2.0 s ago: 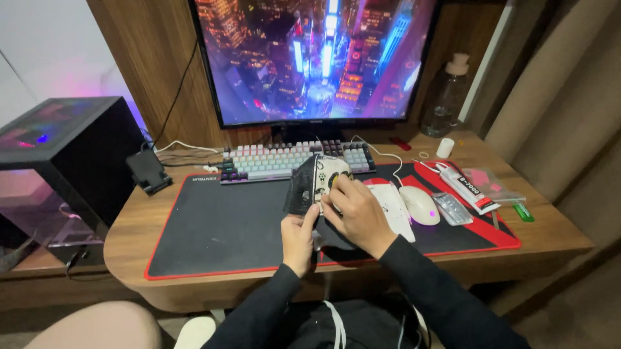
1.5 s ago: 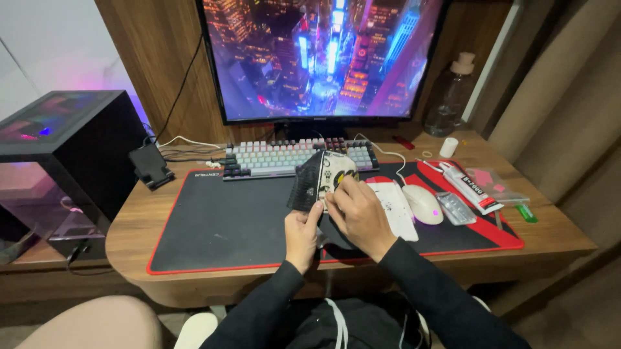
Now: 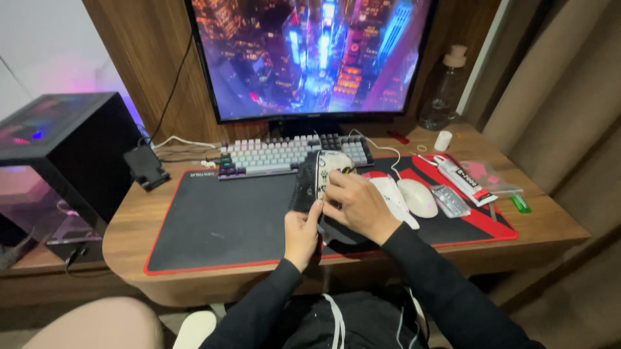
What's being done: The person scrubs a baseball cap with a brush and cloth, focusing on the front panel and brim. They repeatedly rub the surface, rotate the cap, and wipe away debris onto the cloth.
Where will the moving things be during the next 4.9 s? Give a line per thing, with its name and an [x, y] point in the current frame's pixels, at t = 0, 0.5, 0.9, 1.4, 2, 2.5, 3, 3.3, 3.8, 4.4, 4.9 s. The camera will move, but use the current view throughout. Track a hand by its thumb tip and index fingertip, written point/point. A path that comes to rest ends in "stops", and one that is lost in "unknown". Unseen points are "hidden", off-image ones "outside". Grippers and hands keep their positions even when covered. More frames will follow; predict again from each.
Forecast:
black and cream baseball cap with yellow logo: [328, 190] [329, 189] [331, 187] [329, 187] [333, 178] [328, 176] [300, 162] [304, 173] [309, 178] [314, 182] [314, 180]
left hand: [318, 205]/[322, 233] [325, 201]/[322, 234] [324, 204]/[318, 232] [335, 211]/[325, 209] [332, 190]/[321, 191] [327, 183]/[317, 186] [281, 168]/[278, 174] [282, 178]/[279, 186] [287, 185]/[283, 190] [293, 174]/[299, 181] [299, 183]/[303, 204]
right hand: [316, 202]/[335, 203] [327, 203]/[336, 202] [331, 205]/[338, 201] [340, 209]/[347, 203] [338, 187]/[336, 183] [340, 177]/[337, 170] [372, 192]/[371, 190] [375, 195]/[376, 195] [377, 194]/[377, 193] [364, 178]/[370, 176] [330, 186]/[328, 180]

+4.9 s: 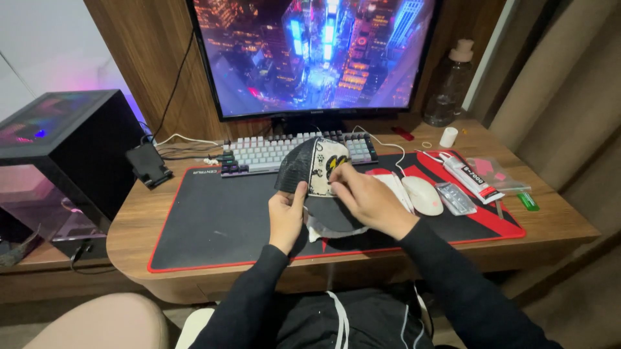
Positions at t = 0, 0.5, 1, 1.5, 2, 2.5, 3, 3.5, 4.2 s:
left hand: [303, 183]/[307, 205] [307, 188]/[309, 199] [309, 193]/[313, 199] [296, 183]/[304, 206] [286, 181]/[293, 201] [313, 200]/[308, 197] [316, 200]/[309, 201] [318, 199]/[300, 221] [320, 199]/[297, 219]
right hand: [334, 187]/[332, 180] [324, 198]/[322, 193] [323, 199]/[326, 197] [380, 169]/[386, 168] [377, 194]/[386, 193] [330, 195]/[330, 192] [329, 195]/[332, 194] [326, 196]/[331, 200] [327, 201]/[332, 201]

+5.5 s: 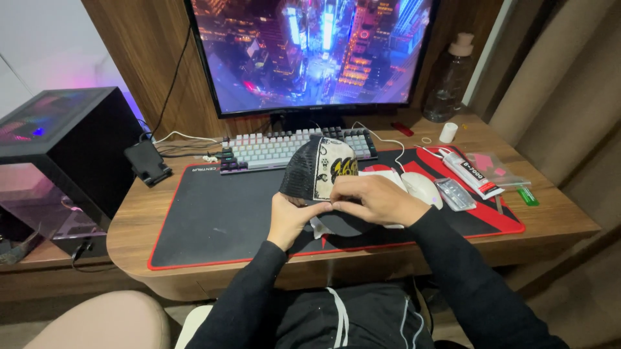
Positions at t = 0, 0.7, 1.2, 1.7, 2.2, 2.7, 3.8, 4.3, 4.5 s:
left hand: [330, 206]/[319, 193] [297, 184]/[293, 186] [294, 172]/[292, 167] [300, 184]/[298, 195] [307, 190]/[306, 195] [310, 190]/[308, 201] [315, 196]/[311, 199] [328, 201]/[320, 195] [327, 203]/[319, 197]
right hand: [333, 205]/[337, 206] [378, 183]/[387, 177] [375, 171]/[371, 170] [326, 185]/[323, 184] [323, 186]/[329, 185] [321, 189]/[330, 194] [325, 193]/[333, 193] [329, 197]/[330, 198] [328, 199]/[331, 201]

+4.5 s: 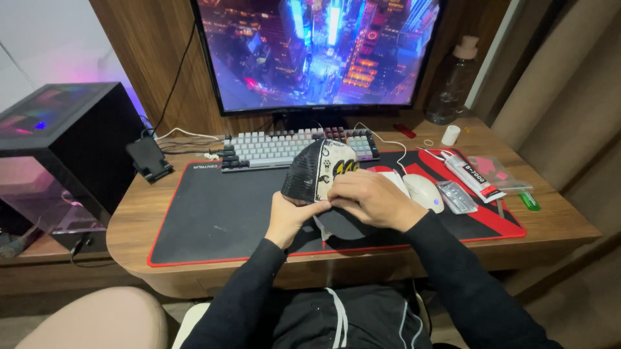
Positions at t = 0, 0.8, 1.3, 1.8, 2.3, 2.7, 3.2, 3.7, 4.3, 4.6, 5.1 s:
black and cream baseball cap with yellow logo: [324, 181] [326, 185] [303, 179] [311, 173] [320, 174] stops
left hand: [329, 204]/[321, 197] [331, 196]/[321, 193] [290, 180]/[276, 175] [293, 178]/[292, 167] [305, 187]/[310, 184] [311, 192]/[311, 192] [315, 193]/[315, 205] [315, 190]/[315, 201] [315, 194]/[316, 206] [318, 193]/[315, 209] [318, 194]/[315, 197]
right hand: [331, 200]/[333, 202] [378, 178]/[382, 175] [382, 191]/[383, 188] [351, 171]/[338, 166] [330, 185]/[331, 181] [331, 188]/[335, 190] [330, 189]/[334, 194] [332, 189]/[336, 194] [327, 193]/[333, 198] [324, 192]/[331, 197] [327, 191]/[329, 192]

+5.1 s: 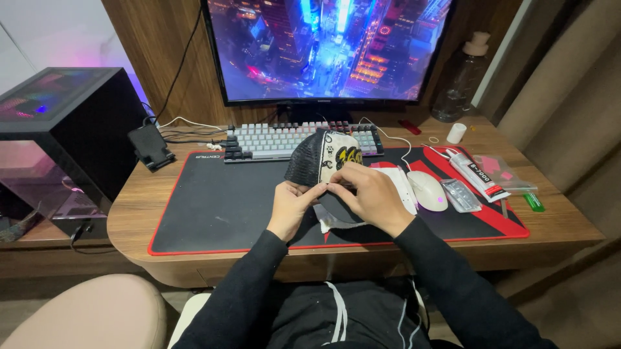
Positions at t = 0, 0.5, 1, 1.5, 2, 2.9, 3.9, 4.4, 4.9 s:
left hand: [322, 188]/[318, 191] [308, 180]/[302, 187] [317, 185]/[316, 187] [317, 184]/[317, 187] [319, 185]/[318, 191] [314, 182]/[318, 184] [326, 183]/[324, 190] [320, 187]/[319, 196] [328, 179]/[325, 187]
right hand: [332, 185]/[334, 186] [371, 162]/[376, 162] [336, 180]/[335, 180] [334, 180]/[338, 183] [335, 179]/[340, 182] [335, 178]/[340, 185] [329, 184]/[341, 191] [329, 183]/[340, 190] [344, 182]/[348, 184]

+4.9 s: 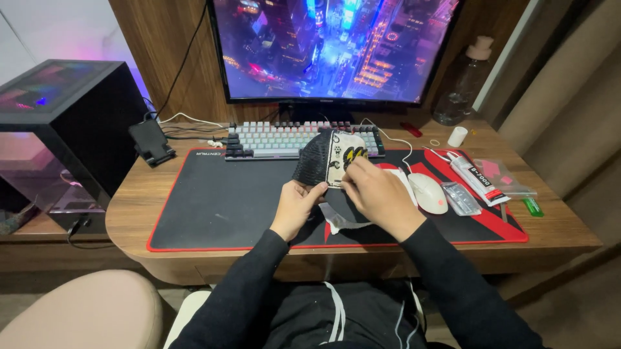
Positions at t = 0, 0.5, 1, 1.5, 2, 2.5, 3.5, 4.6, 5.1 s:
left hand: [331, 179]/[328, 188] [326, 186]/[323, 193] [330, 181]/[328, 187] [322, 191]/[321, 200] [325, 191]/[325, 197] [326, 185]/[326, 186] [324, 193]/[325, 198] [325, 190]/[327, 193] [331, 188]/[333, 188]
right hand: [347, 183]/[351, 186] [343, 186]/[347, 188] [340, 186]/[345, 188] [340, 185]/[344, 193] [342, 188]/[347, 192] [347, 186]/[347, 190] [344, 190]/[347, 197] [340, 185]/[340, 192] [337, 188]/[347, 197]

